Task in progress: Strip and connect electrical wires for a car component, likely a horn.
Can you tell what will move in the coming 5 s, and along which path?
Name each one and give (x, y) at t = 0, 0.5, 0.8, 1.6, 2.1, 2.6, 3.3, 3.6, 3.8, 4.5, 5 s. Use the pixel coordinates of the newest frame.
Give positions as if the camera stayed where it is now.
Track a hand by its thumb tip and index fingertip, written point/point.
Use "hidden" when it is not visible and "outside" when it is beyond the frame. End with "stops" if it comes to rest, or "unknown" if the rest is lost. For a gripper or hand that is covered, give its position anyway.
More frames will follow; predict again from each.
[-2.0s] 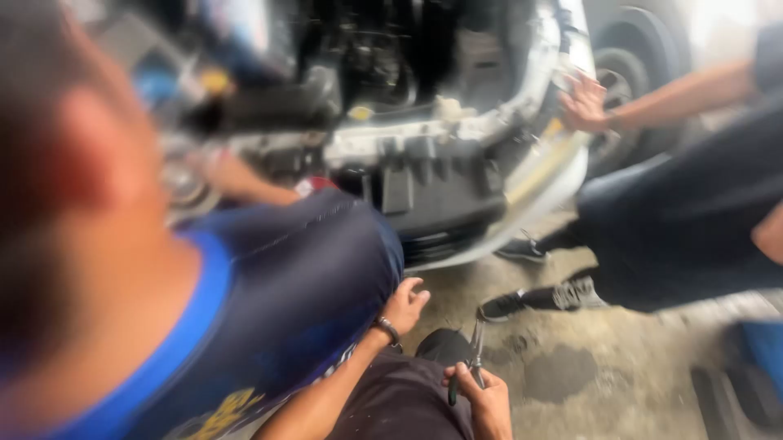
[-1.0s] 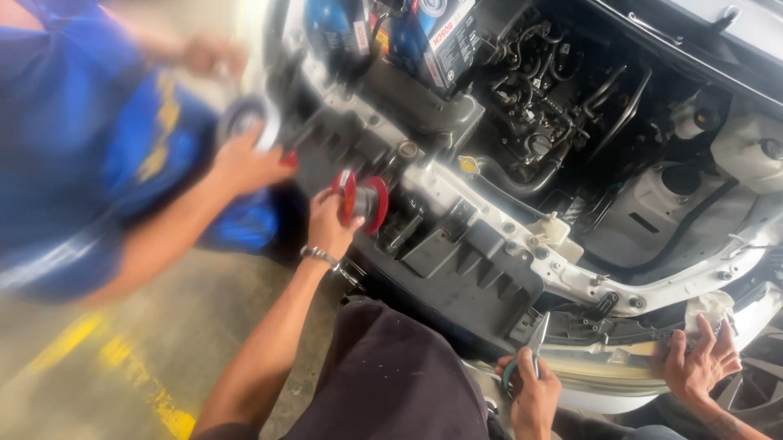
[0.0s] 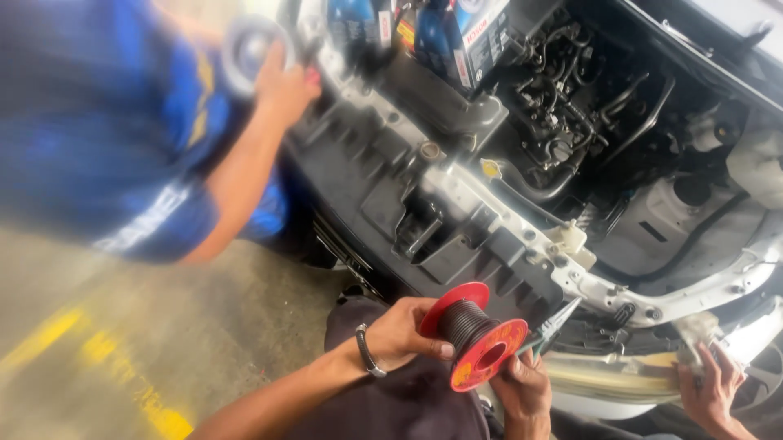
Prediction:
green-handled needle-nose pliers: (541, 337) (645, 422) outside (617, 348) (558, 360) (541, 313) (519, 322) (517, 319) (510, 318) (499, 299) (494, 305)
red spool of black wire: (472, 336) (480, 298) (490, 311) (575, 330) stops
left hand: (450, 357)/(468, 320) (465, 309)/(470, 303) (452, 329)/(471, 318) (544, 336)/(559, 322) (551, 326)/(558, 328) (526, 304)/(529, 307) (513, 307)/(513, 302) (512, 309)/(513, 302) (507, 307)/(504, 308) (489, 292)/(493, 284) (495, 297)/(497, 293)

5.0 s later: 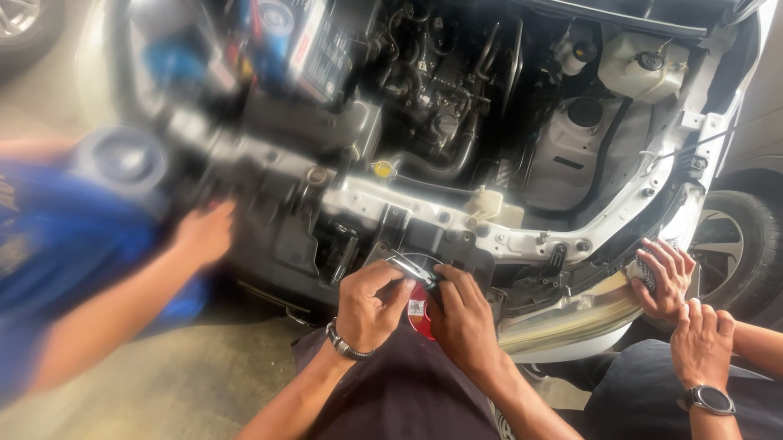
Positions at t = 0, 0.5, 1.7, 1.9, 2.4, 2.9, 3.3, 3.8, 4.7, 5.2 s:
green-handled needle-nose pliers: (425, 277) (417, 299) (405, 270) (436, 231) (450, 256) (428, 251) hidden hidden hidden hidden
left hand: (410, 276)/(412, 272) (405, 289)/(403, 296) (410, 269)/(385, 268) (413, 253)/(390, 262) (398, 253)/(391, 247) (361, 229)/(366, 229) (392, 259)/(395, 256) (370, 274)/(376, 266) (84, 144)/(85, 146) unknown
right hand: (431, 294)/(438, 284) (412, 308)/(422, 313) (403, 279)/(411, 287) (425, 232)/(431, 255) (446, 255)/(462, 254) (436, 246)/(443, 237) (437, 230)/(441, 224) (415, 241)/(420, 239) (397, 49)/(403, 43) outside

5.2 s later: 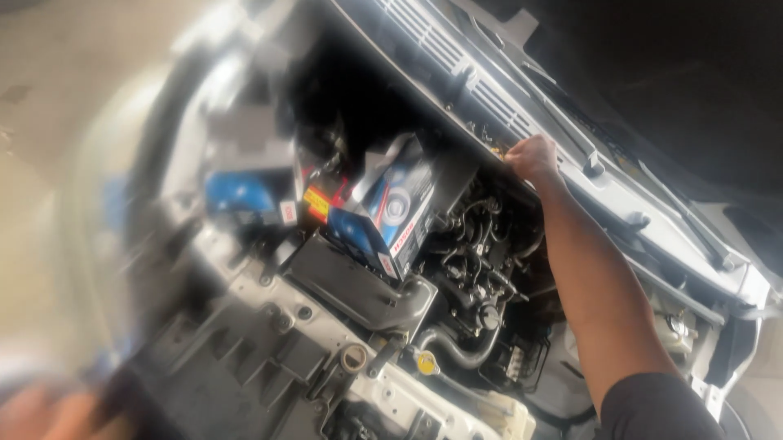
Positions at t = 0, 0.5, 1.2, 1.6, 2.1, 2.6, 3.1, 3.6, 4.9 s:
small brass wire terminal: (502, 154) (512, 256) outside outside outside outside hidden hidden outside
right hand: (506, 157)/(507, 154) (562, 203)/(559, 207) outside outside outside outside outside outside outside

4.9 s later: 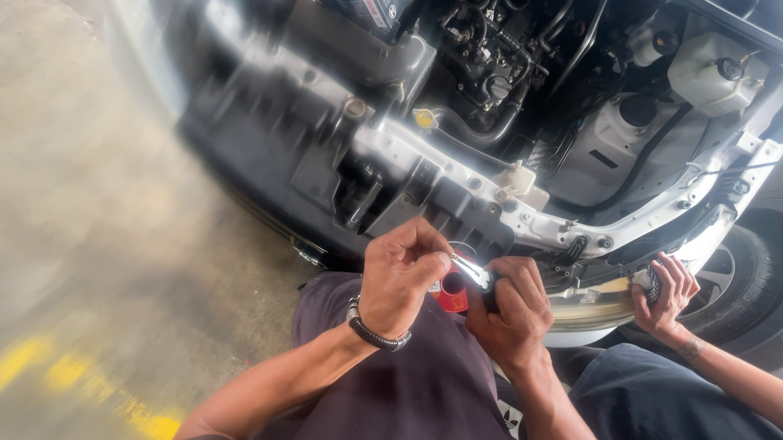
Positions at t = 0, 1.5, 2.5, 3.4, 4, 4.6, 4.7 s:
green-handled needle-nose pliers: (485, 281) (496, 291) (486, 246) (471, 252) (455, 247) (499, 227) (501, 226)
small brass wire terminal: (454, 255) (462, 261) (459, 218) (462, 225) (445, 224) (467, 214) (469, 212)
left hand: (444, 258)/(448, 257) (454, 262)/(457, 260) (452, 222)/(454, 219) (464, 223)/(463, 212) (447, 218)/(450, 218) (460, 221)/(457, 207) (464, 220)/(462, 208)
right hand: (473, 273)/(490, 291) (494, 287)/(505, 300) (473, 249)/(489, 242) (464, 250)/(469, 239) (449, 245)/(453, 247) (450, 242)/(469, 218) (449, 237)/(464, 216)

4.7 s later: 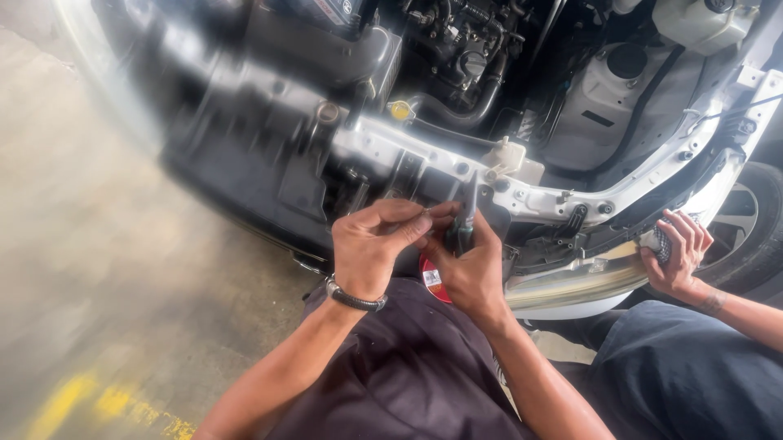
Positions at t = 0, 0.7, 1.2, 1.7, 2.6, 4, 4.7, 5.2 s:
green-handled needle-nose pliers: (466, 222) (454, 220) (445, 277) (442, 284) (445, 290) (451, 260) hidden hidden
small brass wire terminal: (428, 213) hidden hidden (411, 263) (416, 280) hidden hidden hidden
left hand: (424, 222)/(422, 209) (410, 238)/(408, 227) (400, 235)/(404, 235) (402, 262)/(402, 254) (410, 283)/(404, 272) (396, 274)/(405, 260) unknown
right hand: (414, 239)/(428, 216) (437, 228)/(445, 222) (453, 291)/(456, 261) (451, 298)/(446, 263) (461, 299)/(447, 264) (455, 269)/(450, 241) unknown

